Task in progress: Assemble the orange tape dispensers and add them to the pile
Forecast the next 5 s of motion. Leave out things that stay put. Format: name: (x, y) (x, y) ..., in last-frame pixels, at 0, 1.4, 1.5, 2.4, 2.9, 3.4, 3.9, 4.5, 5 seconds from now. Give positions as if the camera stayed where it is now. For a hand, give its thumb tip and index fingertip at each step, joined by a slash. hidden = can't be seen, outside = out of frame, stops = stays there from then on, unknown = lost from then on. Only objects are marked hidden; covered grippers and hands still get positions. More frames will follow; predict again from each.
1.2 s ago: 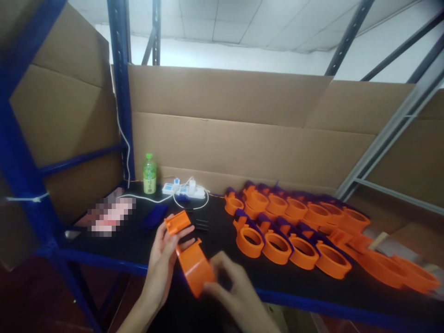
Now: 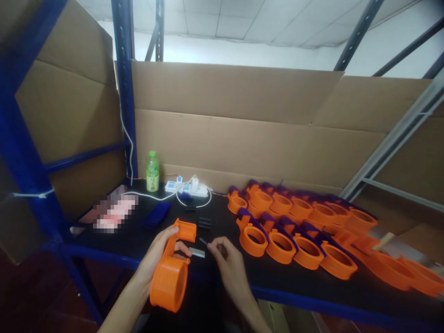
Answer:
orange tape dispenser body: (171, 272) (183, 295) (183, 290) (183, 276) (178, 266) (175, 264) (183, 265) (186, 276) (185, 276)
small metal blade: (204, 242) (198, 242) (197, 236) (185, 225) (173, 219) (171, 219) (170, 221) (175, 224) (177, 224)
black plastic strip: (205, 227) (205, 227) (204, 227) (191, 229) (175, 224) (175, 222) (174, 223) hidden hidden
small blue end cap: (185, 196) (185, 196) (185, 196) (185, 196) (185, 196) (185, 206) (185, 221) (187, 228) (187, 228)
left hand: (180, 226)/(185, 231) (203, 251)/(205, 253) (200, 245)/(204, 245) (187, 230)/(189, 227) (177, 221)/(178, 222) (174, 219)/(178, 222) (174, 221)/(177, 220) (179, 225)/(182, 223) (181, 226)/(184, 223)
right hand: (209, 243)/(213, 250) (201, 239)/(207, 248) (203, 228)/(205, 237) (198, 232)/(194, 224) (188, 213)/(183, 207) (189, 195)/(191, 190) (192, 223)/(189, 224) (194, 237)/(189, 234) (194, 239)/(190, 230)

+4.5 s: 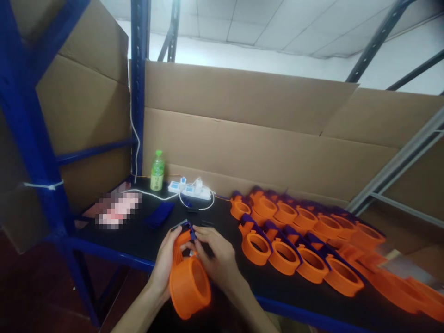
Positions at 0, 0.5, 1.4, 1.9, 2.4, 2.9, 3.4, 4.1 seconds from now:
orange tape dispenser body: (189, 279) (187, 280) (183, 294) (192, 290) (167, 258) (166, 251) (185, 258) (185, 260)
small metal blade: (178, 225) (180, 225) (186, 231) (183, 230) hidden hidden hidden hidden
small blue end cap: (191, 230) (191, 231) (198, 239) (193, 233) (160, 215) (150, 213) (163, 222) (171, 231)
blue plastic cover: (162, 214) (162, 214) (162, 214) (162, 214) (166, 207) (170, 202) (179, 219) (191, 236)
left hand: (183, 226)/(185, 225) (185, 227)/(187, 225) (190, 231)/(192, 233) (188, 231)/(192, 229) (166, 214)/(174, 219) (160, 210)/(166, 213) (171, 219)/(173, 212) (184, 230)/(180, 216)
right hand: (198, 240)/(193, 237) (197, 242)/(194, 233) (208, 252)/(199, 246) (200, 244)/(196, 239) (180, 204)/(177, 202) (176, 204)/(178, 192) (187, 229)/(184, 217) (194, 232)/(195, 228)

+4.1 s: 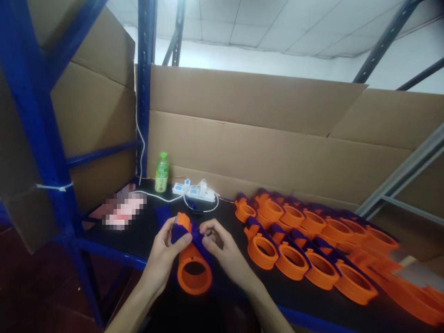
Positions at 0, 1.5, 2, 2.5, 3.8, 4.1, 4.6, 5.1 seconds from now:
orange tape dispenser body: (192, 264) hidden (388, 293) stops
orange tape dispenser body: (413, 301) (413, 301) (413, 301) outside (175, 280) (176, 277) (176, 276) (176, 281)
small metal blade: hidden hidden hidden hidden (214, 246) (206, 254) (209, 243) (212, 246)
left hand: (191, 233)/(186, 218) (184, 225)/(188, 222) (191, 232)/(196, 230) (197, 234)/(201, 235) (195, 239)/(195, 230) (195, 238)/(195, 230) (194, 237)/(194, 232) (197, 240)/(197, 229)

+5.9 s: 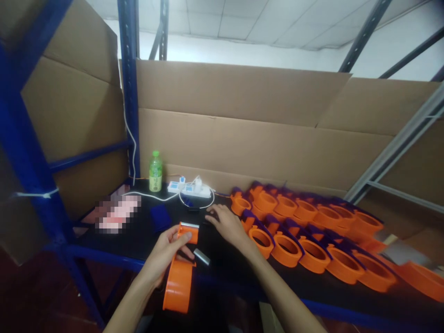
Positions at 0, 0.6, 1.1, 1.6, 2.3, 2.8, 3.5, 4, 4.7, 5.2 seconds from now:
orange tape dispenser body: (180, 277) (190, 280) (181, 275) (180, 266) (189, 272) (189, 281) (183, 267) (187, 292) (192, 250) (196, 258)
small metal blade: (189, 225) (187, 228) (180, 225) (171, 220) (176, 223) (180, 225) hidden hidden hidden hidden
black plastic strip: (201, 227) (194, 230) (184, 228) (175, 223) (182, 225) hidden hidden hidden hidden hidden
small blue end cap: (188, 202) (188, 202) (188, 202) (191, 208) (192, 225) (189, 227) (175, 226) (186, 242) (165, 223) (173, 229)
blue plastic cover: (160, 217) (160, 217) (160, 217) (160, 217) (160, 217) (160, 217) (160, 217) (159, 214) (178, 219) (195, 232)
left hand: (193, 233)/(194, 232) (195, 232)/(194, 232) (182, 223)/(184, 226) (175, 219)/(177, 220) (182, 224)/(184, 222) (183, 224)/(188, 227) (179, 221)/(182, 222) (192, 235)/(199, 227) (171, 218)/(172, 211) (184, 228)/(179, 217)
right hand: (205, 218)/(205, 218) (195, 235)/(190, 232) (189, 198)/(189, 196) (192, 211)/(192, 207) (196, 230)/(194, 221) (200, 237)/(193, 235) (190, 223)/(185, 222) (162, 209)/(168, 206) (187, 227)/(190, 222) (199, 238)/(195, 227)

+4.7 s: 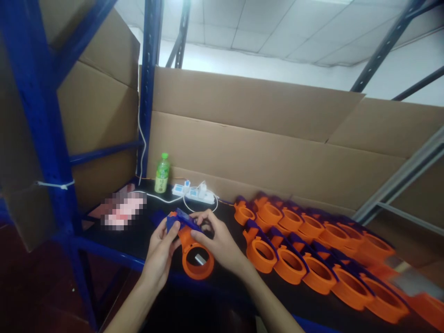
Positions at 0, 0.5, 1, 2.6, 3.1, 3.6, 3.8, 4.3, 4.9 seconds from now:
orange tape dispenser body: (196, 254) (200, 263) (205, 273) hidden (424, 314) stops
orange tape dispenser body: (428, 316) (428, 316) (428, 316) hidden hidden (393, 261) (245, 276) (177, 260) (193, 287)
small metal blade: (201, 260) (201, 260) (201, 260) (201, 260) (201, 260) (201, 260) (201, 261) (202, 265) (213, 241)
small blue end cap: (171, 224) (179, 231) (192, 250) hidden hidden hidden hidden hidden hidden
blue plastic cover: (187, 221) (201, 237) (214, 260) hidden hidden hidden hidden hidden hidden
left hand: (178, 220)/(179, 213) (190, 231)/(185, 219) (206, 257)/(199, 225) (194, 236)/(200, 240) (192, 234)/(200, 239) (206, 243)/(211, 243) (223, 263)/(217, 237) (175, 219)/(179, 220) (198, 236)/(203, 237)
right hand: (194, 231)/(197, 226) (205, 243)/(201, 231) (212, 237)/(209, 240) unknown

